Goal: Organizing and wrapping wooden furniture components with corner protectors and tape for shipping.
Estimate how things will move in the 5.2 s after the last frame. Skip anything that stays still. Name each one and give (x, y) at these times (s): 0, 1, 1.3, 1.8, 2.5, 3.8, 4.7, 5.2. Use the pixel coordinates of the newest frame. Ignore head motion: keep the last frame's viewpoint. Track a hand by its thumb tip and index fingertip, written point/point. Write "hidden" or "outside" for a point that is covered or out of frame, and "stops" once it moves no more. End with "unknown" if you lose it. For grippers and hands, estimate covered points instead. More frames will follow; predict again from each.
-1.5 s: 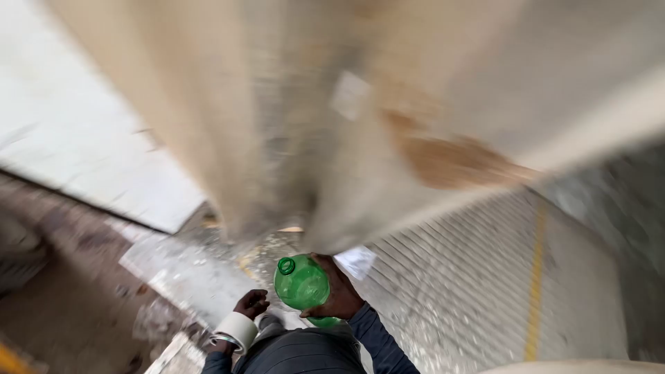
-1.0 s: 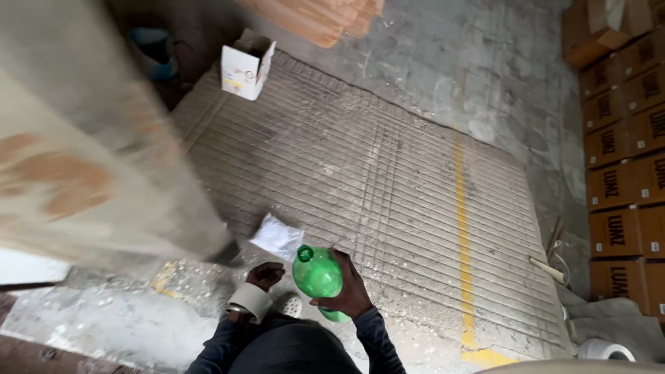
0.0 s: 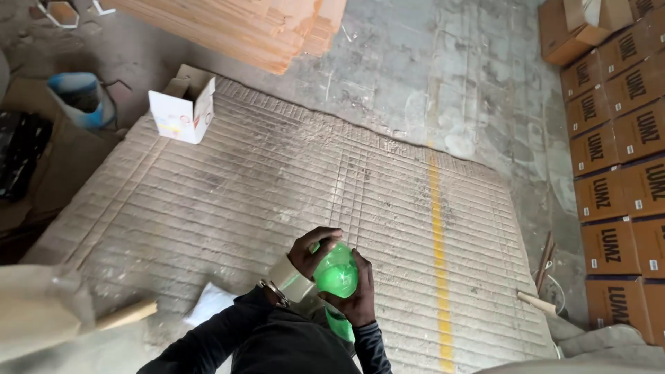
green plastic bottle: (336, 275) (403, 125) (411, 90) (415, 44) outside outside outside outside
black bottle cap: hidden (399, 100) (407, 70) (411, 25) hidden outside outside outside
left hand: (334, 246)/(339, 232) (394, 96)/(398, 95) (405, 69)/(409, 65) (408, 21)/(410, 20) outside outside outside outside
right hand: (317, 294)/(354, 250) (397, 139)/(411, 110) (407, 101)/(417, 78) (413, 54)/(419, 34) outside outside outside outside

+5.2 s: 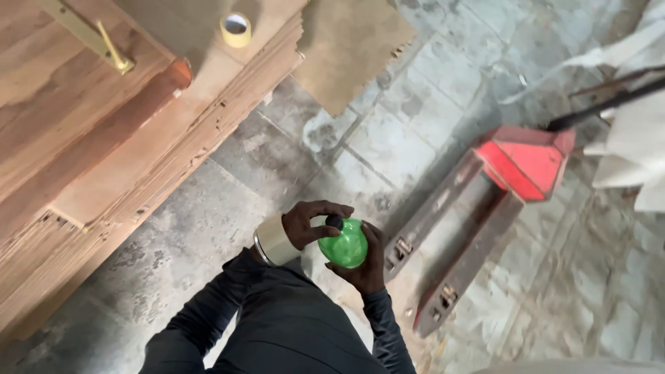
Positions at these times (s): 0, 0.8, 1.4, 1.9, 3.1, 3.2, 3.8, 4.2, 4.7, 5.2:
green plastic bottle: (344, 244) (415, 111) (470, 17) outside outside outside outside outside stops
black bottle cap: (334, 222) (413, 80) outside outside outside outside outside outside stops
left hand: (339, 235)/(347, 215) (444, 41)/(432, 38) outside outside outside outside outside outside outside outside
right hand: (327, 264)/(364, 225) (425, 79)/(453, 49) outside outside outside outside outside outside outside outside

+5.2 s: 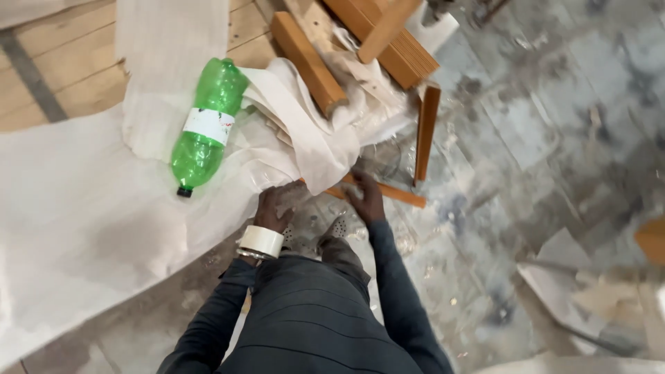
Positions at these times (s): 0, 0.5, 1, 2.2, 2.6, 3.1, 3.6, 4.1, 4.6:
stack of orange edge protectors: (309, 62) (305, 62) (324, 98) (592, 349) outside outside outside outside outside
left hand: (291, 209)/(275, 183) (309, 230)/(296, 219) (324, 217)/(316, 201) (563, 346)/(558, 320) outside/(610, 355) outside outside outside outside
right hand: (344, 188)/(354, 170) (315, 112)/(335, 80) (342, 131)/(343, 118) (546, 365)/(547, 342) outside outside outside outside outside

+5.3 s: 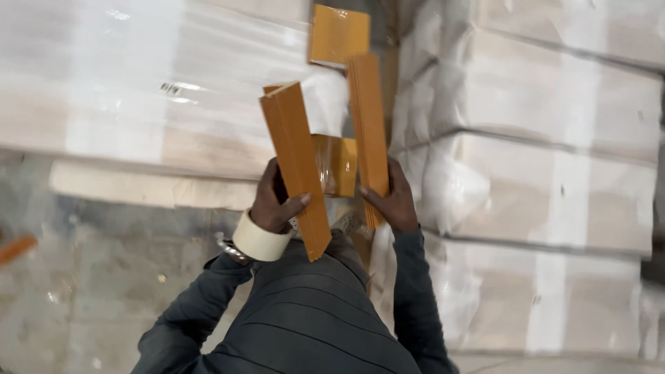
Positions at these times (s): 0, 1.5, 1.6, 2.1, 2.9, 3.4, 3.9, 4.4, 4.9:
stack of orange edge protectors: (369, 137) (435, 43) (431, 22) outside outside outside stops
orange cardboard edge protector: (296, 168) (205, 74) (205, 74) (205, 74) (205, 74) (205, 74) (205, 74) hidden hidden
left hand: (307, 198)/(299, 157) (468, 29)/(442, 8) (464, 8)/outside outside outside outside outside outside outside
right hand: (363, 188)/(379, 155) (473, 58)/(460, 25) (472, 32)/(453, 4) outside outside outside outside outside outside

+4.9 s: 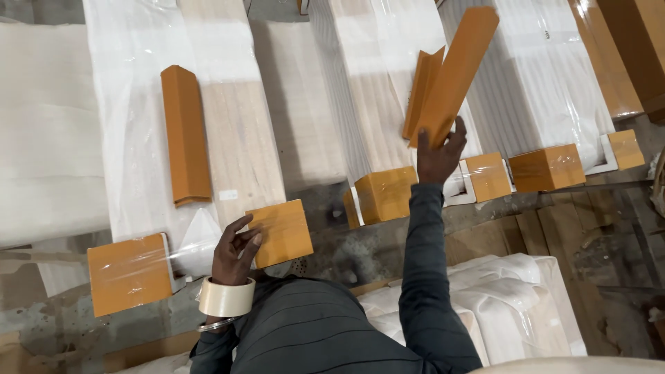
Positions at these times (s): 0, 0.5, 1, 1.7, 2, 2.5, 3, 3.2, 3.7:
orange cardboard edge protector: (455, 78) (434, 96) stops
left hand: (259, 237)/(250, 217) (265, 230)/(253, 214) (265, 224)/(258, 216) (174, 248)/(119, 241) (170, 246)/(119, 241) (153, 244)/(124, 249) stops
right hand: (422, 130)/(457, 116) (388, 167)/(411, 152) (383, 167)/(398, 154) (382, 168)/(393, 157) (382, 167)/(392, 158) (381, 168)/(390, 159) stops

